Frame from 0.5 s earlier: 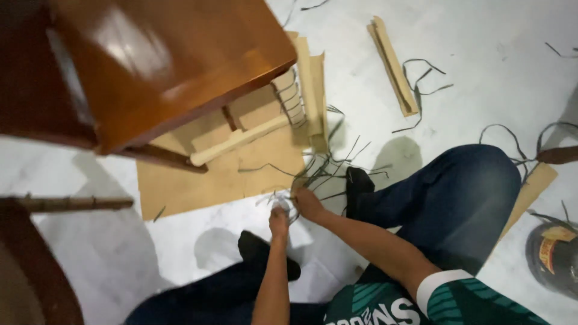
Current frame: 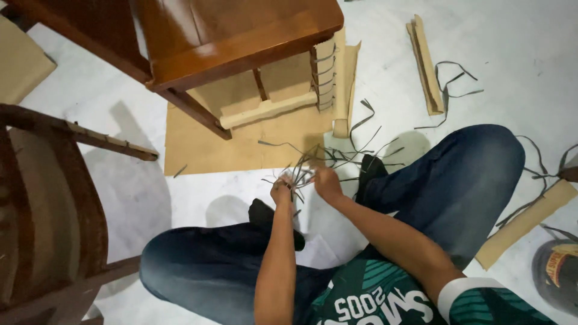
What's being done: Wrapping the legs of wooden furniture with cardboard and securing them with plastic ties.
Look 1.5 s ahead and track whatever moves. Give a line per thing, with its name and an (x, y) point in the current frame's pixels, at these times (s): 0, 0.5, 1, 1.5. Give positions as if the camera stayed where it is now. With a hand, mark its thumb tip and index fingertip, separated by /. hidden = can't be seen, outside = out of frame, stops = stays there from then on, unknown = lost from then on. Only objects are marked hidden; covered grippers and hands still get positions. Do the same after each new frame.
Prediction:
bunch of black plastic ties: (305, 173) (320, 172) (321, 166) (304, 177)
left hand: (281, 179)/(286, 177) (311, 166)/(312, 164) (313, 165)/(314, 166) (281, 171)/(269, 156)
right hand: (314, 172)/(310, 173) (318, 176)/(315, 174) (322, 162)/(319, 165) (324, 118)/(325, 115)

